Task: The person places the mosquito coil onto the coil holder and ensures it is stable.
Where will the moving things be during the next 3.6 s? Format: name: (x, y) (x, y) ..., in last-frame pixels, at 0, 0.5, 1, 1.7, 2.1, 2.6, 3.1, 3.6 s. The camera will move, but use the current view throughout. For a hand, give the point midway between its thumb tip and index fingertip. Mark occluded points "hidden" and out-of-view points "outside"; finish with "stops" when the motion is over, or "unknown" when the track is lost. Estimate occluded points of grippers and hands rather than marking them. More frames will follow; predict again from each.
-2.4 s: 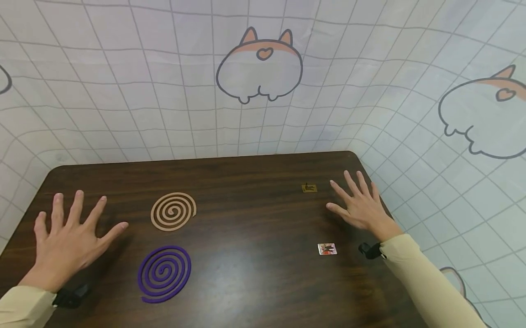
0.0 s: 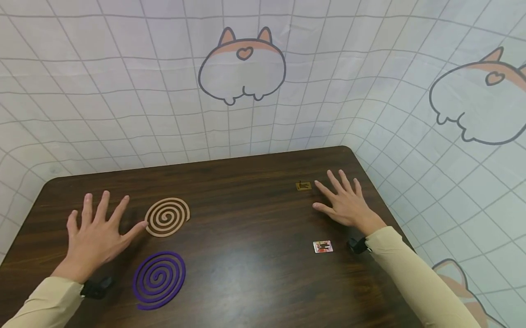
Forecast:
left hand: (142, 206) (151, 207) (156, 209) (156, 210) (159, 212) (160, 211) (164, 211) (165, 211)

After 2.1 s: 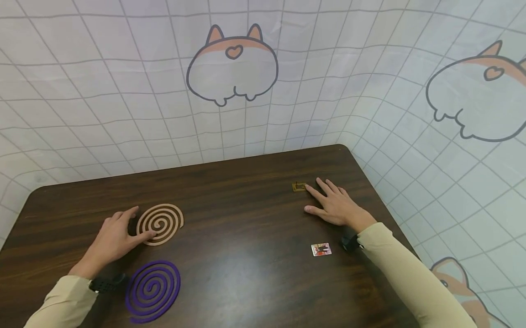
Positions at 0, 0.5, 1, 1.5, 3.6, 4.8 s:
tan spiral mosquito coil: (159, 224) (159, 224) (160, 224) (161, 225) (160, 223) (167, 215)
left hand: (151, 218) (152, 217) (156, 217) (157, 217) (159, 214) (165, 206)

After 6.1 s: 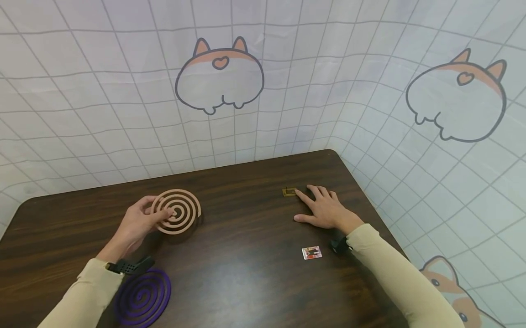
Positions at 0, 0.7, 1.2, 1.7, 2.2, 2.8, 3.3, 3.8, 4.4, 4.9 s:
tan spiral mosquito coil: (176, 211) (187, 203) (197, 199) (212, 193) (220, 192) (233, 189) (241, 189) (247, 187) (254, 188) (257, 188)
left hand: (174, 203) (184, 195) (194, 191) (208, 186) (215, 185) (229, 182) (236, 181) (242, 181) (249, 181) (252, 181)

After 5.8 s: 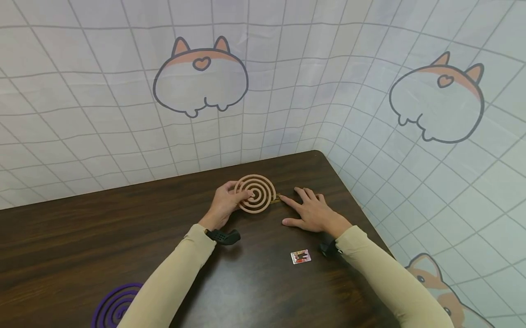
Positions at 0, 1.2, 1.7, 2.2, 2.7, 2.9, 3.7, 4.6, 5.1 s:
tan spiral mosquito coil: (255, 193) (263, 194) (268, 193) (271, 195) stops
left hand: (249, 186) (257, 186) (261, 186) (264, 187) stops

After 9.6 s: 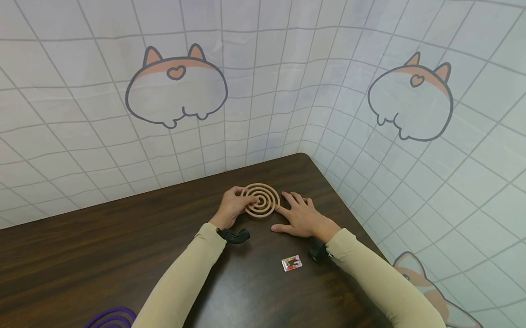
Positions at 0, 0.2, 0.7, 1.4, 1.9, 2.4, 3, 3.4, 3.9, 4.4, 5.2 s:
left hand: (254, 193) (254, 193) (254, 194) (253, 194) (252, 192) (248, 193) (236, 197) (229, 198) (219, 201) (208, 203) (196, 209)

